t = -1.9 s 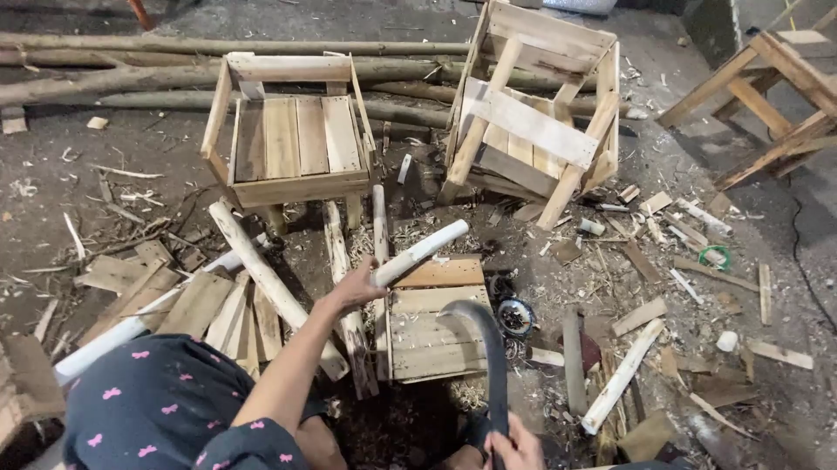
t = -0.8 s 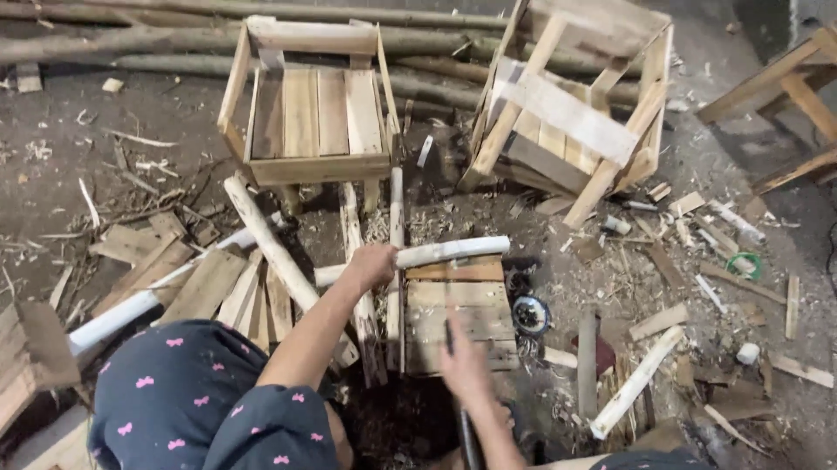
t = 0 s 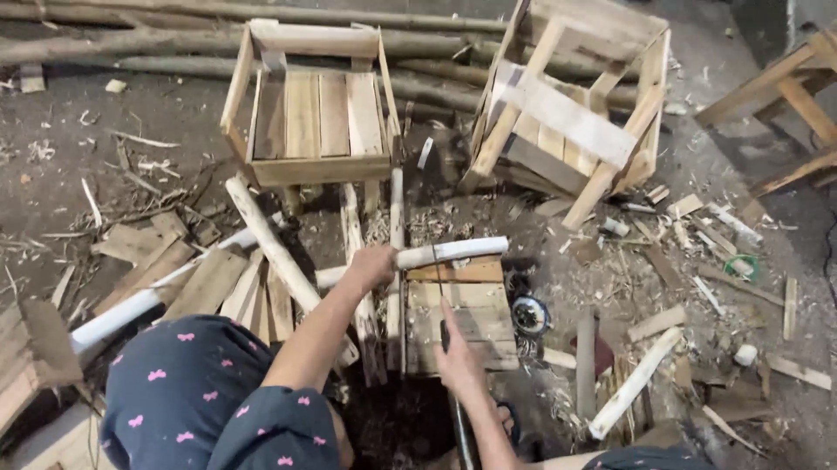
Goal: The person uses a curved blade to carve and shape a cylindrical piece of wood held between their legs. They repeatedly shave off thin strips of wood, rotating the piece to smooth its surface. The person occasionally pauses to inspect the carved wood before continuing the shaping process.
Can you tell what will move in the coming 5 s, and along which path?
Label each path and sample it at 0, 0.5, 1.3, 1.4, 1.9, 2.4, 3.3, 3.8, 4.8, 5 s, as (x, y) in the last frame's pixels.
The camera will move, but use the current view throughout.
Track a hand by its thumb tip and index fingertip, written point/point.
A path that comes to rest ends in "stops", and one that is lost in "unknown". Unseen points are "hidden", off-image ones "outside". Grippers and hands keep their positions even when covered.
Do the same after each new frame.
curved dark billhook blade: (442, 300) (446, 300) (445, 298) (450, 294) (455, 294) (462, 282) (452, 301) (475, 297) stops
left hand: (384, 271)/(388, 267) (387, 278)/(392, 275) (383, 273)/(388, 271) (385, 269)/(389, 271) (387, 272)/(393, 272) (390, 265)/(392, 267) (391, 272)/(398, 253) (442, 257)/(427, 254) (444, 266)/(436, 261) (440, 260)/(440, 260)
right hand: (442, 351)/(446, 299) (444, 360)/(451, 310) (443, 352)/(450, 304) (446, 356)/(455, 301) (451, 356)/(463, 301) (454, 348)/(474, 289) (445, 351)/(461, 305) (461, 354)/(485, 307) stops

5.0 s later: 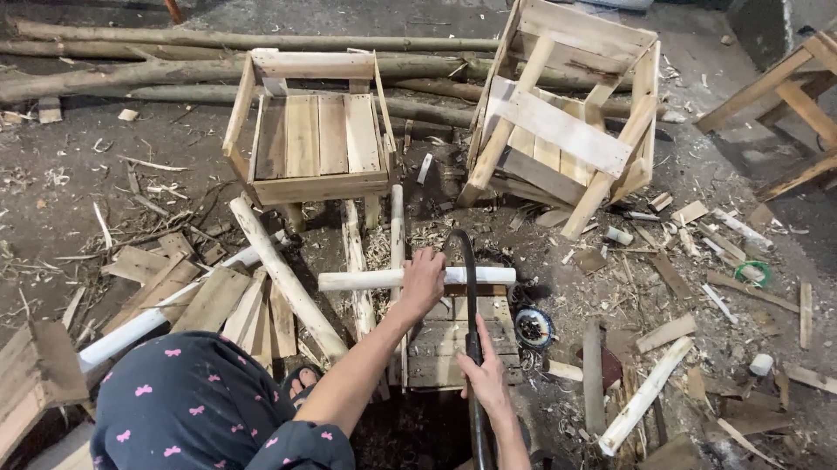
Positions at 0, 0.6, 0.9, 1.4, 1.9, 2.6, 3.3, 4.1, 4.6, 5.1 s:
curved dark billhook blade: (471, 303) (465, 295) (462, 308) (450, 305) (446, 299) (455, 311) (460, 294) (454, 288) (467, 279) (468, 300)
left hand: (440, 268)/(440, 268) (374, 282)/(374, 282) (375, 281)/(374, 283) (375, 282)/(376, 277) (380, 278)/(375, 275) (380, 278)/(376, 277) (379, 281)/(381, 269) (378, 278)/(373, 279) (379, 275)/(370, 279) (372, 268)/(373, 274)
right hand: (459, 358)/(480, 313) (461, 368)/(479, 313) (456, 355)/(470, 314) (449, 349)/(456, 312) (452, 358)/(453, 308) (451, 352)/(468, 297) (451, 354)/(466, 303) (447, 357)/(466, 297) (457, 348)/(477, 294) (461, 360)/(476, 310)

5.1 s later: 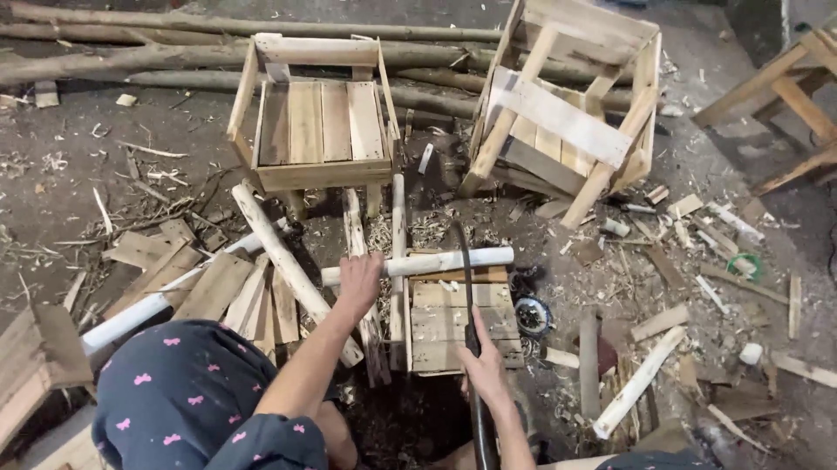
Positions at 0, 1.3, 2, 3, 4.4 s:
peeled pale wooden stick: (417, 265) (417, 266) (418, 268) (407, 228) (431, 251)
curved dark billhook blade: (469, 295) (469, 271) (460, 273) (527, 280) (483, 299)
left hand: (373, 264)/(374, 269) (395, 270)/(386, 273) (390, 271)/(385, 276) (399, 271)/(391, 245) (391, 174)/(387, 161)
right hand: (462, 353)/(477, 305) (456, 348)/(479, 289) (454, 354)/(473, 296) (512, 355)/(536, 301) (479, 394)/(502, 325)

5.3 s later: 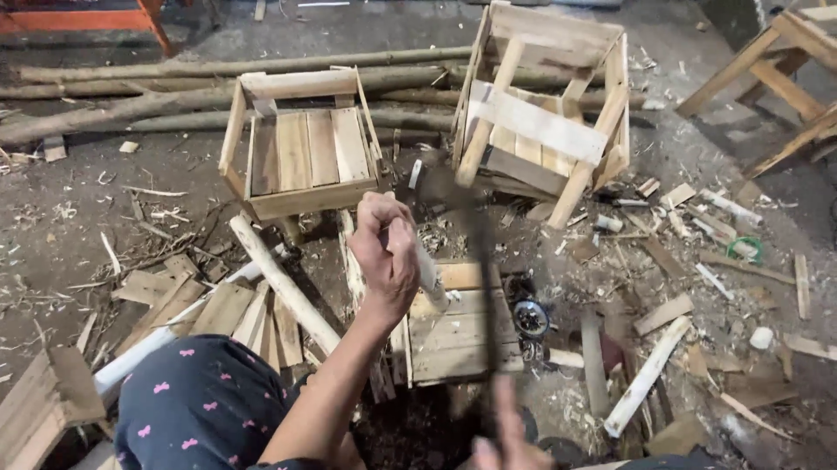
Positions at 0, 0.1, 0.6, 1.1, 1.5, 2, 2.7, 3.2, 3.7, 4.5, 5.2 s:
peeled pale wooden stick: (421, 265) (417, 266) (416, 274) (419, 270) (421, 276) (413, 269) (412, 276) (405, 272) (403, 270) (400, 267) (427, 221)
curved dark billhook blade: (488, 300) (450, 318) (480, 307) (484, 305) (461, 313) (512, 292) (475, 304) (529, 281) (439, 312) (443, 311) (534, 309)
left hand: (402, 223)/(405, 221) (399, 227)/(400, 225) (395, 231)/(400, 229) (399, 240)/(404, 231) (408, 231)/(410, 241) (392, 223)/(395, 231) (397, 233)/(398, 242) (390, 227)/(391, 239) (387, 227)/(387, 236) (396, 233)/(399, 242) (448, 269)/(433, 240)
right hand: (482, 440)/(512, 382) (464, 443)/(471, 385) (483, 450)/(501, 383) (476, 447)/(505, 386) (473, 442)/(484, 378) (498, 447)/(526, 392) (479, 436)/(500, 371) (492, 422)/(524, 390) (450, 420)/(460, 360) (460, 424)/(463, 362) (523, 402)/(546, 353)

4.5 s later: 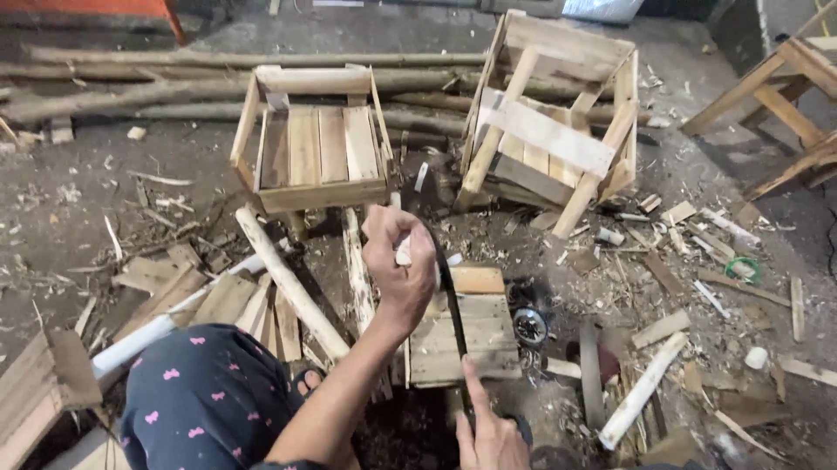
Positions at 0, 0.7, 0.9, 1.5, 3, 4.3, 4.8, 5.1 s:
peeled pale wooden stick: (421, 264) (440, 223) (432, 242) (415, 273) (419, 272) (419, 279) (421, 272) (420, 270)
curved dark billhook blade: (454, 311) (544, 313) (556, 320) (480, 294) (446, 291) (446, 306) (453, 280) (445, 294)
left hand: (417, 231)/(421, 239) (459, 271)/(445, 242) (446, 274)/(426, 250) (400, 285)/(403, 269) (398, 288)/(397, 283) (395, 285)/(398, 287) (396, 278)/(398, 277) (396, 276)/(398, 280)
right hand: (467, 423)/(473, 362) (531, 404)/(554, 356) (534, 400)/(569, 351) (478, 365)/(495, 316) (451, 356)/(453, 310) (447, 360)/(454, 317) (450, 347)/(461, 299) (447, 351)/(452, 308)

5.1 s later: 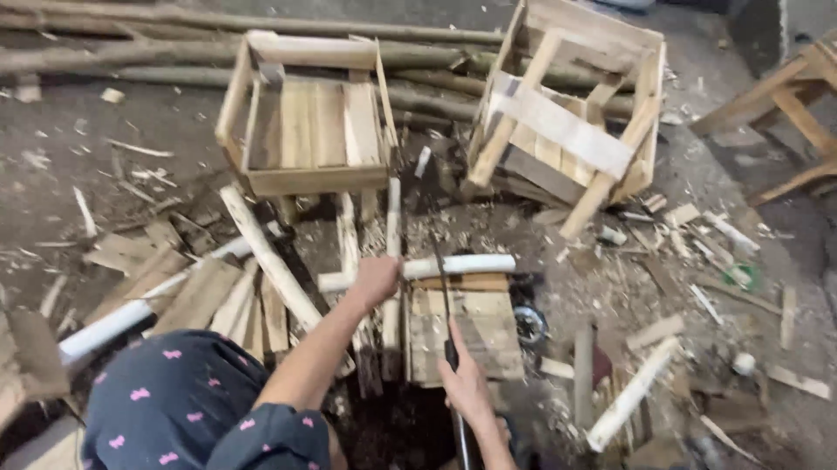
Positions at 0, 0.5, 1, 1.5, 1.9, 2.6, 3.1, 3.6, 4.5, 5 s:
curved dark billhook blade: (446, 303) (452, 306) (480, 310) (483, 310) (485, 311) (483, 313) (450, 324) (448, 307) (456, 302) (441, 307)
left hand: (391, 274)/(393, 278) (389, 276)/(393, 280) (412, 286)/(423, 250) (443, 277)/(437, 272) (440, 279)/(444, 278) (427, 289)/(411, 249) (377, 275)/(375, 282) (387, 279)/(381, 282) (386, 281)/(380, 286) (377, 272)/(378, 279)
right hand: (446, 365)/(453, 317) (449, 370)/(463, 315) (467, 366)/(486, 323) (473, 367)/(490, 323) (473, 366)/(491, 323) (472, 367)/(495, 321) (438, 362)/(452, 317) (445, 368)/(457, 323) (451, 373)/(467, 324) (449, 373)/(450, 322)

